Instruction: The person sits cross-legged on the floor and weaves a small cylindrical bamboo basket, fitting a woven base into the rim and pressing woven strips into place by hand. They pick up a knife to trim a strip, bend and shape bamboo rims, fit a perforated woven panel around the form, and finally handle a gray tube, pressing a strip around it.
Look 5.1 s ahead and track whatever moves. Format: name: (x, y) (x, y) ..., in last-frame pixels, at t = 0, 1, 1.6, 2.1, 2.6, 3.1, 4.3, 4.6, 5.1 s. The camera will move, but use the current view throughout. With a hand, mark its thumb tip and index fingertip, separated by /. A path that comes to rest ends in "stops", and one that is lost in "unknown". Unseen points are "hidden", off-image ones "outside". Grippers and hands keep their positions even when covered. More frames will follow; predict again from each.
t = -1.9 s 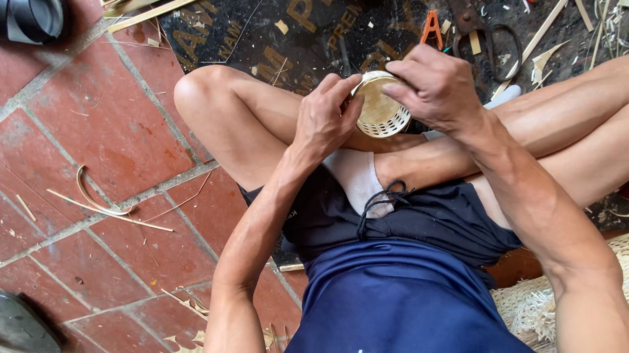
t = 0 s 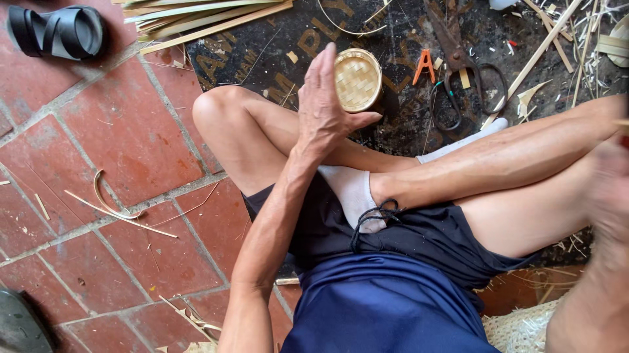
small woven bamboo basket: (357, 80) (347, 64) (348, 63) (350, 67) (350, 65) (352, 79) (373, 117) stops
red-handled knife: hidden (384, 57) (437, 48) (416, 64) (380, 85) (426, 38) (451, 70) stops
left hand: (375, 113)/(330, 46) (373, 84)/(321, 38) (377, 86)/(321, 36) (365, 101)/(319, 45) (367, 95)/(317, 44) (371, 121)/(314, 58) (372, 97)/(357, 100) (371, 98)/(355, 101) (359, 118)/(357, 89)

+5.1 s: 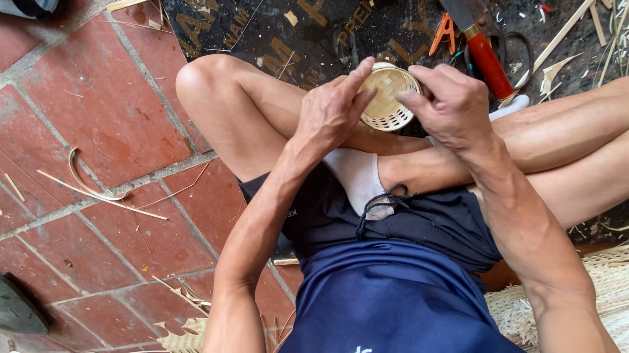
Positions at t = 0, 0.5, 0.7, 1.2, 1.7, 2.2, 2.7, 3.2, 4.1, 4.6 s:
small woven bamboo basket: (387, 97) (389, 109) (391, 107) (391, 110) (388, 103) (394, 109) (391, 120) (375, 126) (397, 110) (400, 113)
left hand: (370, 94)/(370, 59) (370, 94)/(373, 70) (354, 101)/(348, 85) (369, 126)/(364, 115) (368, 139)/(362, 130) (370, 114)/(370, 90) (350, 100)/(359, 83) (378, 163)/(375, 151) (398, 83)/(396, 73) (401, 83)/(398, 75)
right hand: (407, 87)/(415, 76) (405, 79)/(419, 86) (435, 85)/(436, 82) (419, 123)/(426, 106) (419, 129)/(428, 112) (419, 105)/(425, 93) (403, 136)/(415, 105) (425, 127)/(427, 109) (409, 105)/(416, 94) (408, 108)/(417, 100)

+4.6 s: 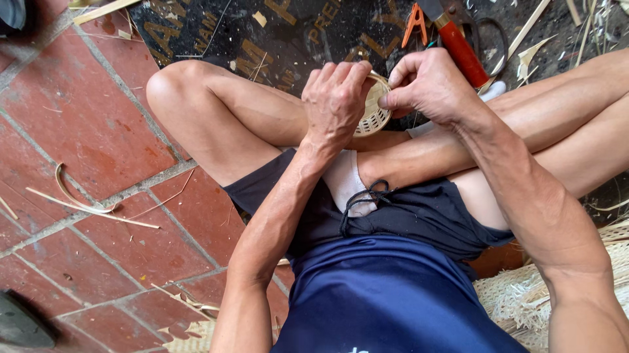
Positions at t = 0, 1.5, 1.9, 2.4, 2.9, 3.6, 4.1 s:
small woven bamboo basket: (372, 106) (359, 82) (358, 84) (357, 69) (361, 76) (287, 33) (82, 201)
left hand: (371, 76)/(367, 68) (341, 74)/(330, 54) (340, 80)/(331, 58) (340, 82)/(326, 50) (345, 98)/(329, 63) (268, 74)/(260, 55) (98, 218)/(102, 211)
right hand: (382, 101)/(390, 92) (385, 81)/(390, 72) (382, 77)/(389, 69) (387, 68)/(391, 56) (391, 75)/(391, 50) (416, 23)/(413, 10) (387, 42)/(385, 35)

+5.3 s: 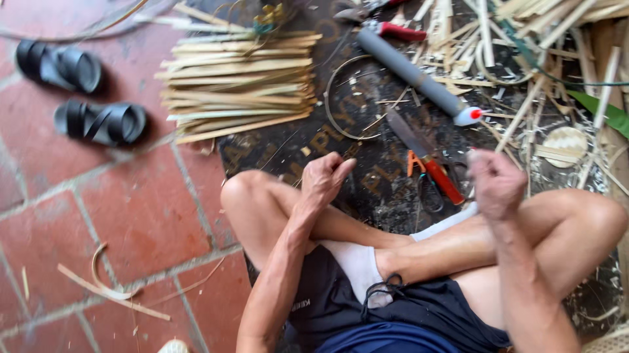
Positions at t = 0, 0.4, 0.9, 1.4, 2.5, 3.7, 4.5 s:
red-handled knife: (426, 159) (426, 159) (426, 159) (426, 159) (426, 159) (421, 156) (452, 128)
dark metal scissors: (435, 181) (435, 181) (435, 181) (435, 181) (435, 181) (435, 181) (443, 193)
perforated woven panel: hidden hidden hidden outside outside (291, 199) (288, 181)
left hand: (349, 161)/(340, 166) (346, 163)/(344, 160) (332, 212)/(327, 209) (309, 208)/(302, 210) (319, 207)/(314, 204) (330, 184)/(324, 162) (330, 158)/(332, 142)
right hand: (476, 157)/(473, 156) (535, 100)/(529, 102) outside outside outside (437, 195)/(452, 188) (426, 201)/(432, 186)

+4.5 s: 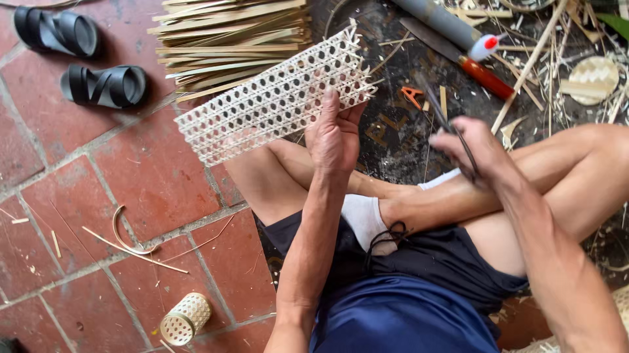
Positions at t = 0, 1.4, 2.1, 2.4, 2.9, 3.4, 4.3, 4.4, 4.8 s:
dark metal scissors: (450, 132) (409, 139) (444, 82) (459, 92) (480, 130) stops
perforated woven panel: (277, 96) (310, 114) (280, 103) (295, 63) (272, 63) (386, 127) stops
curved bamboo rim strip: (329, 18) (329, 18) (329, 18) (329, 18) (326, 36) (432, 47) (385, 184) (387, 196) (409, 196)
left hand: (329, 96)/(331, 80) (365, 113)/(366, 103) (345, 112)/(345, 103) (331, 119)/(329, 110) (318, 115)/(313, 107) (368, 120)/(357, 109) (321, 140)/(333, 130) (321, 141)/(330, 130) (332, 157)/(342, 150)
right hand: (433, 145)/(440, 130) (400, 159)/(398, 147) (448, 111)/(455, 82) (472, 123)/(484, 94) (374, 88)/(378, 75) (475, 83)/(463, 66) (444, 154)/(427, 149) (442, 159)/(427, 155) (476, 158)/(462, 157)

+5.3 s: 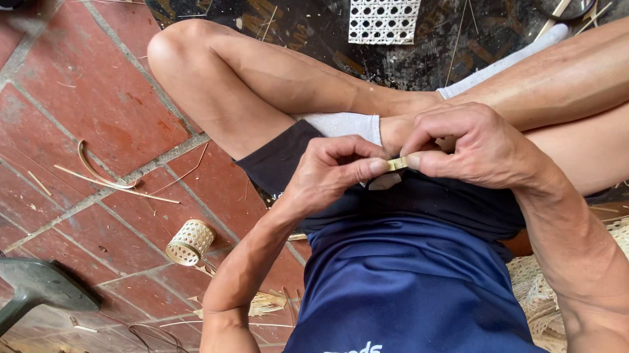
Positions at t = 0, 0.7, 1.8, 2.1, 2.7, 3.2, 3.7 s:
curved bamboo rim strip: (395, 165) (404, 170) (418, 179) (389, 188) (370, 136) (372, 142) (371, 149)
left hand: (377, 162)/(383, 161) (388, 176)/(391, 174) (404, 183)/(402, 175) (375, 185)/(367, 169) (377, 176)/(367, 149) (387, 174)/(385, 151) (383, 174)/(386, 155)
right hand: (417, 161)/(413, 156) (410, 172)/(409, 168) (417, 179)/(412, 172) (394, 174)/(403, 167) (390, 157)/(391, 146) (396, 159)/(413, 151) outside

